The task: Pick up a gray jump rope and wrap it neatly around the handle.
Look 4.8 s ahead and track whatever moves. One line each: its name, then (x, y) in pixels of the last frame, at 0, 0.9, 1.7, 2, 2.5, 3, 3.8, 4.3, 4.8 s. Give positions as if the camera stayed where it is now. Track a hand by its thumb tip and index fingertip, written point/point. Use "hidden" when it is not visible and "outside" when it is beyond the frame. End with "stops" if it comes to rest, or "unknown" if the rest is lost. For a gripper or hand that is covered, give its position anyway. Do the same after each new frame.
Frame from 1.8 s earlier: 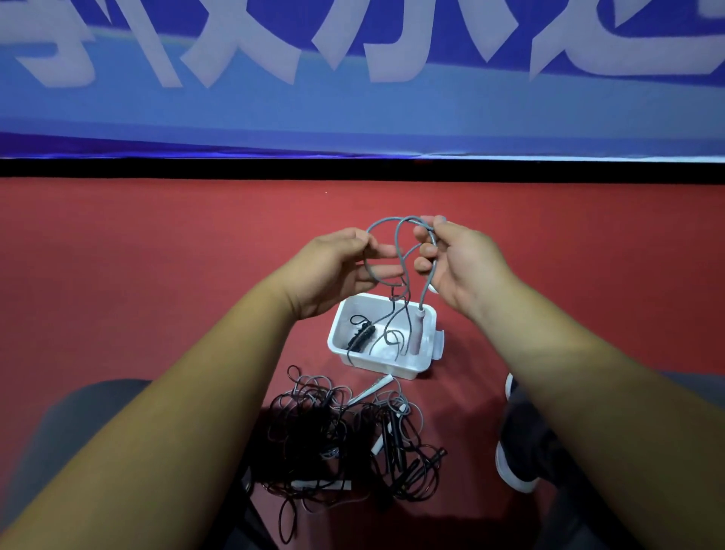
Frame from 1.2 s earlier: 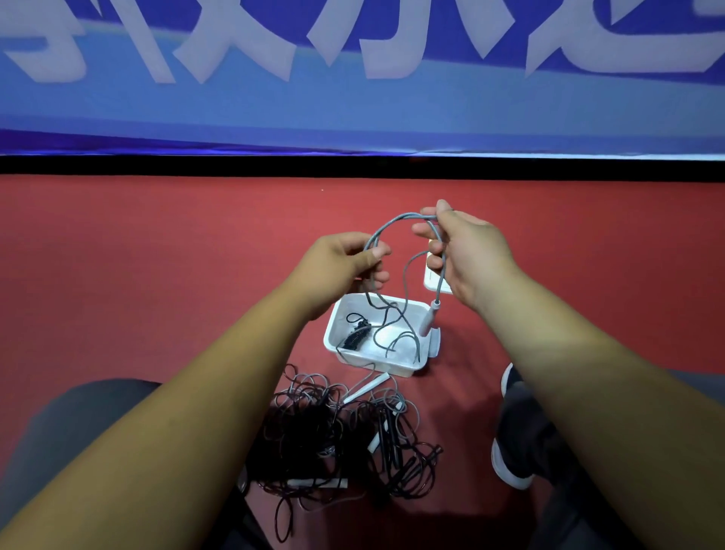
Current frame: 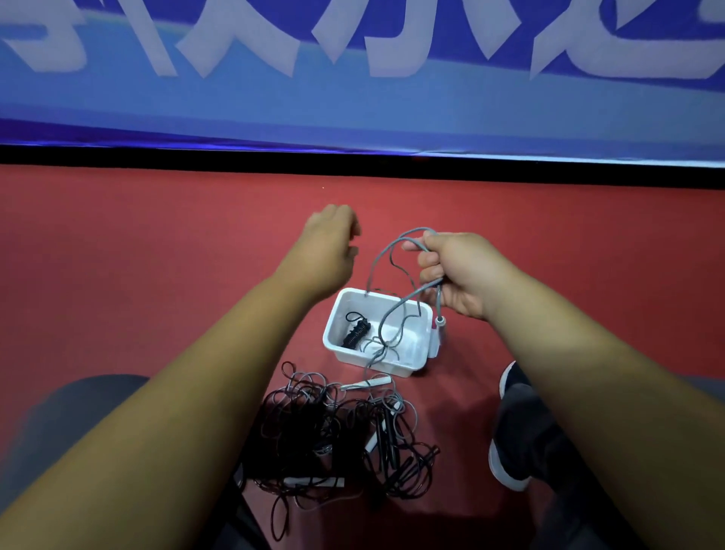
left hand: (349, 250)/(355, 237) (380, 226)/(388, 236) (388, 322)/(409, 314) (384, 270)/(386, 284) (341, 214)/(355, 227) (371, 316)/(413, 295) (408, 289)/(412, 295) (416, 293)/(405, 306) (375, 258)/(384, 254)
right hand: (423, 237)/(402, 246) (435, 203)/(400, 248) (435, 226)/(424, 222) (454, 222)/(435, 227) (394, 265)/(383, 271) (411, 244)/(405, 239) (395, 268)/(394, 276) (400, 258)/(399, 259) (385, 274)/(379, 277)

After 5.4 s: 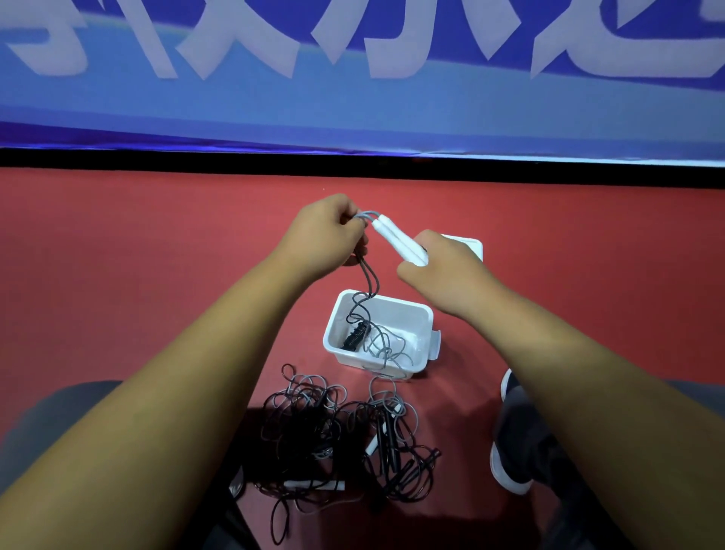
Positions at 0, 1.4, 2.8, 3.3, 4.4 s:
gray jump rope with white handles: (402, 246) (399, 238) (436, 211) (472, 197) (373, 312)
left hand: (356, 221)/(357, 231) (382, 202)/(375, 209) (377, 266)/(393, 282) (380, 272)/(395, 268) (368, 264)/(379, 256)
right hand: (405, 264)/(424, 266) (375, 262)/(374, 262) (411, 211)/(400, 206) (453, 184)/(443, 171) (372, 352)/(373, 345)

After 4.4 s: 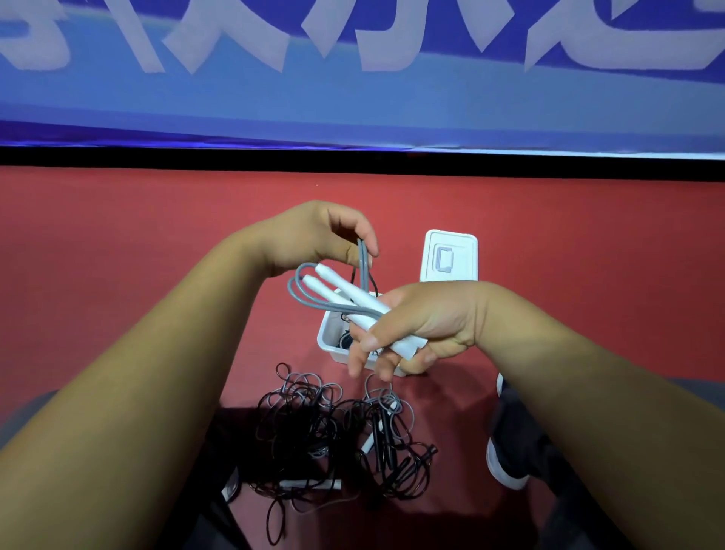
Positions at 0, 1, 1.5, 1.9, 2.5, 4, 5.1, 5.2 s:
gray jump rope with white handles: (365, 311) (397, 229) (422, 226) (407, 229) (381, 233) (432, 221) (366, 297) (368, 300)
left hand: (359, 261)/(371, 253) (356, 249)/(344, 258) (365, 239)/(359, 251) (367, 202)/(365, 233) (368, 185)/(368, 203) (345, 251)/(348, 241) (364, 255)/(366, 246) (367, 255)/(370, 247)
right hand: (364, 352)/(365, 345) (379, 242)/(394, 251) (413, 223)/(419, 232) (396, 240)/(399, 237) (376, 253)/(360, 246) (421, 220)/(413, 221) (381, 323)/(346, 312) (378, 327)/(360, 323)

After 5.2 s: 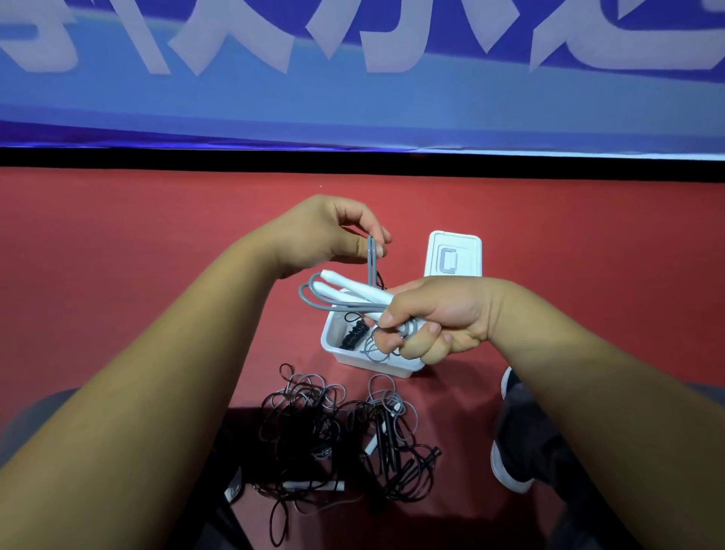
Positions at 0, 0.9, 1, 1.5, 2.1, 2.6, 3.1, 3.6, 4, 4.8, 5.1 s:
gray jump rope with white handles: (373, 302) (399, 245) (400, 243) (431, 224) (420, 218) (375, 286) (383, 293) (391, 275) (398, 250) (417, 239) (417, 236)
left hand: (372, 257)/(375, 248) (355, 265)/(365, 254) (365, 277)/(364, 262) (382, 237)/(383, 251) (373, 265)/(370, 271) (356, 262)/(363, 265) (371, 254)/(381, 252) (353, 274)/(371, 258) (362, 263)/(359, 262) (371, 282)/(369, 279) (367, 274)/(364, 275)
right hand: (383, 329)/(365, 324) (389, 257)/(386, 263) (396, 226)/(392, 255) (425, 221)/(424, 234) (410, 218)/(417, 228) (389, 310)/(365, 307) (388, 312)/(391, 309) (392, 292)/(396, 289) (393, 265)/(402, 269) (415, 235)/(418, 250) (416, 233)/(411, 245)

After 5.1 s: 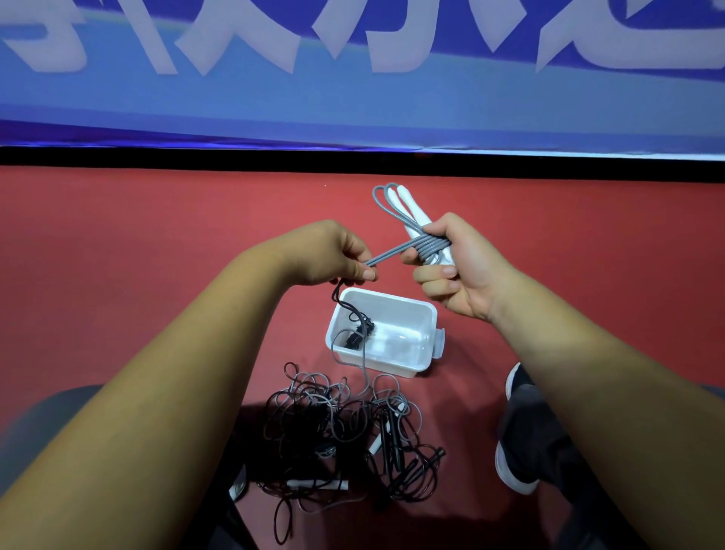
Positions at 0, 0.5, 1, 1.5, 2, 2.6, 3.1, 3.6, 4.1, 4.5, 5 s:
gray jump rope with white handles: (424, 236) (424, 238) (391, 260) (382, 291) (385, 293) (413, 251) (426, 237) (428, 234) (400, 263) (388, 307) (397, 297)
left hand: (373, 274)/(370, 275) (370, 275)/(368, 278) (364, 255)/(367, 257) (377, 246)/(383, 238) (387, 250)/(399, 240) (370, 250)/(391, 244) (385, 237)/(381, 251) (373, 250)/(386, 253) (376, 262)/(373, 270) (377, 261)/(389, 253) (379, 247)/(392, 245)
right hand: (423, 233)/(418, 245) (416, 230)/(411, 240) (389, 271)/(366, 292) (384, 316)/(383, 323) (382, 314)/(389, 315) (409, 224)/(406, 265) (422, 229)/(416, 247) (425, 219)/(418, 249) (395, 268)/(360, 285) (385, 327)/(391, 333) (391, 308)/(401, 312)

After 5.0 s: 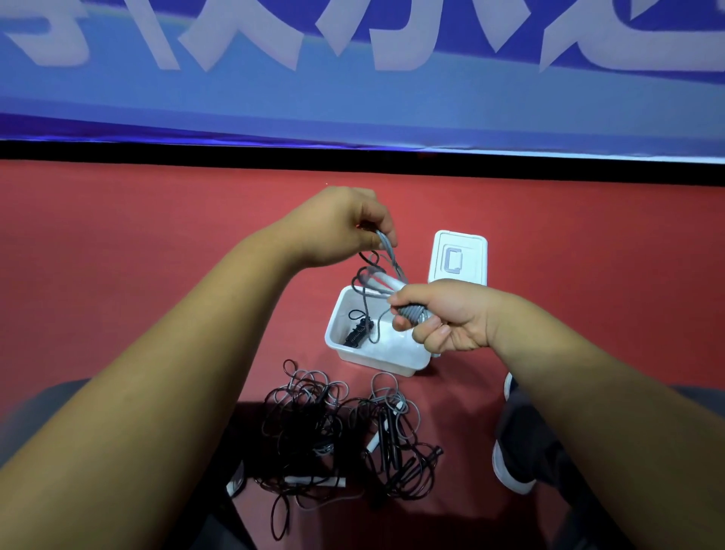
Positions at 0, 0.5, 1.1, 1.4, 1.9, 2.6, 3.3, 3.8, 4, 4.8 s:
gray jump rope with white handles: (397, 295) (422, 256) (438, 249) (433, 251) (443, 248) (442, 243) (394, 281) (385, 316) (394, 291) (430, 257)
left hand: (380, 245)/(392, 243) (369, 276)/(369, 272) (373, 265)/(379, 252) (374, 280)/(364, 273) (374, 243)/(393, 250) (369, 250)/(374, 262) (361, 263)/(374, 261) (380, 251)/(389, 248) (372, 238)/(383, 236) (379, 245)/(388, 260)
right hand: (391, 306)/(400, 309) (411, 227)/(414, 261) (433, 229)/(426, 255) (428, 236)/(415, 258) (436, 234)/(427, 253) (432, 223)/(429, 249) (388, 278)/(350, 295) (369, 305)/(373, 327) (388, 271)/(379, 297) (426, 240)/(417, 260)

